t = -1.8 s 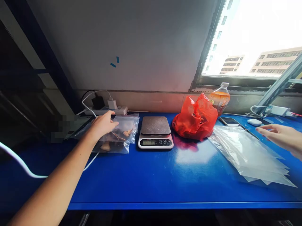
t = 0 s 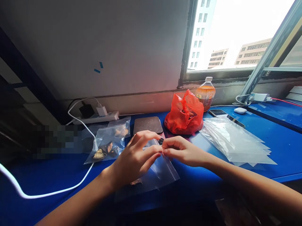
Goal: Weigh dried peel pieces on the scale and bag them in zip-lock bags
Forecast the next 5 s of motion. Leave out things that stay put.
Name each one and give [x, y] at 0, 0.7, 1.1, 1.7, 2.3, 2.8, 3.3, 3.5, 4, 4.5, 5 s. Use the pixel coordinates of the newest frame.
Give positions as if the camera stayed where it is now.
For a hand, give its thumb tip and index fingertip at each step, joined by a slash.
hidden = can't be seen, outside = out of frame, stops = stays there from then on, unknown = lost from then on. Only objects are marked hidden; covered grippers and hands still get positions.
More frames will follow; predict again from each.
clear zip-lock bag for dried peel: [151, 173] [147, 182] [142, 177] [132, 130] [205, 119] [201, 102] [196, 96] [195, 93] [202, 78] [159, 119] [161, 161]
left hand: [156, 152]/[161, 152] [152, 150]/[155, 155] [146, 143]/[149, 143] [106, 111]/[108, 111] [143, 140]/[149, 132] [145, 143]/[155, 134] [146, 147]/[157, 139] [147, 148]/[158, 140] [147, 148]/[158, 142] [143, 129]/[142, 128] [141, 132]/[137, 146]
right hand: [162, 154]/[166, 159] [164, 148]/[164, 150] [159, 164]/[167, 162] [158, 158]/[156, 156] [215, 129]/[210, 126] [213, 101]/[220, 100] unknown

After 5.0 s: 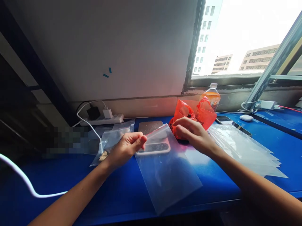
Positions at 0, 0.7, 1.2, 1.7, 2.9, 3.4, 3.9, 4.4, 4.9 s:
clear zip-lock bag for dried peel: [166, 166] [167, 167] [173, 190] [175, 194] [149, 148] [236, 140] [251, 146] [248, 150] [239, 148]
clear zip-lock bag for dried peel: [109, 144] [109, 144] [109, 144] [109, 144] [109, 144] [109, 144] [117, 147] [129, 140] [160, 162]
left hand: [147, 136]/[142, 150] [146, 136]/[144, 143] [161, 157]/[161, 162] [160, 159]/[159, 166] [124, 126]/[125, 134] [121, 126]/[121, 123] [120, 133]/[119, 132] [127, 131]/[127, 131] [157, 151]/[158, 157]
right hand: [176, 127]/[175, 130] [177, 133]/[185, 143] [167, 160]/[165, 158] [168, 161]/[170, 165] [178, 133]/[174, 131] [240, 111]/[237, 118] [236, 127]/[242, 131] [233, 128]/[234, 129] [212, 123]/[212, 119]

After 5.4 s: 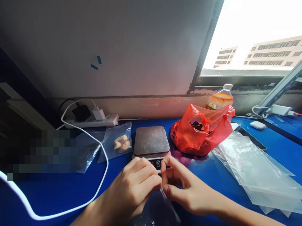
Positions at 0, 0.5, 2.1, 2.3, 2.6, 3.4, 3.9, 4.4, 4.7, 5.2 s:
clear zip-lock bag for dried peel: [156, 212] outside hidden [245, 120] [224, 114] [194, 144] [171, 186] hidden outside outside
left hand: [155, 181]/[157, 190] [163, 196]/[164, 206] [154, 189]/[161, 169] [154, 190]/[166, 173] [152, 188]/[167, 171] [133, 158]/[140, 137] [136, 154]/[135, 147] [133, 167]/[127, 170] [145, 174]/[139, 175] [162, 192]/[162, 193]
right hand: [163, 195]/[165, 177] [170, 195]/[171, 181] unknown

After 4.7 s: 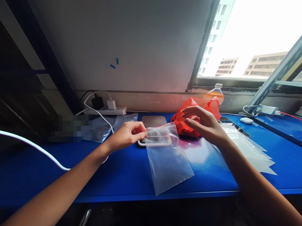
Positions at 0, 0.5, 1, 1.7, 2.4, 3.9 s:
clear zip-lock bag for dried peel: [168, 158] [176, 191] [180, 193] [150, 157] [164, 165] [168, 162]
left hand: [149, 135]/[145, 138] [160, 149]/[160, 152] [157, 152]/[155, 159] [132, 125]/[130, 135] [151, 135]/[151, 138] [150, 132]/[149, 135]
right hand: [182, 124]/[179, 117] [166, 149]/[167, 153] [165, 155]/[167, 159] [196, 122]/[195, 125] [170, 133]/[168, 139] [182, 129]/[180, 132]

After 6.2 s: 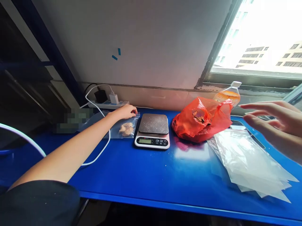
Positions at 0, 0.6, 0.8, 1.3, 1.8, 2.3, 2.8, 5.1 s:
clear zip-lock bag for dried peel: [125, 126] [143, 155] [145, 154] [155, 155] [164, 178] [155, 177] [136, 171] [237, 120]
red plastic bag of dried peel: [201, 121] [201, 121] [201, 121] [201, 121] [201, 121] [201, 121] [201, 121] [193, 127]
left hand: [138, 115]/[137, 113] [154, 132]/[150, 132] [149, 130]/[147, 130] [143, 123]/[143, 124] [159, 134]/[157, 137] [157, 135]/[154, 135] [146, 127]/[143, 128] [181, 109]/[185, 98]
right hand: [241, 123]/[235, 114] [155, 133]/[166, 144] [163, 134]/[170, 145] [172, 128]/[174, 136] [166, 133]/[160, 125] [158, 134]/[160, 133] [160, 135]/[165, 151] [251, 124]/[263, 118]

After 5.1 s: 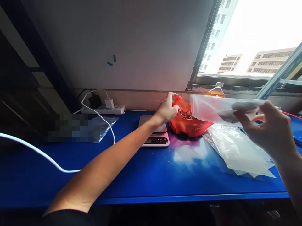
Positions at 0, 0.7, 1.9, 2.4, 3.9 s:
clear zip-lock bag for dried peel: [224, 110] [207, 96] [149, 159] [165, 166] [160, 183]
left hand: [176, 107]/[179, 97] [169, 114]/[170, 102] [149, 129]/[147, 131] [153, 133]/[150, 141] [149, 143]/[146, 152]
right hand: [235, 113]/[244, 107] [222, 79]/[215, 79] [178, 122]/[177, 127] [173, 132]/[176, 144] [172, 149]/[175, 156]

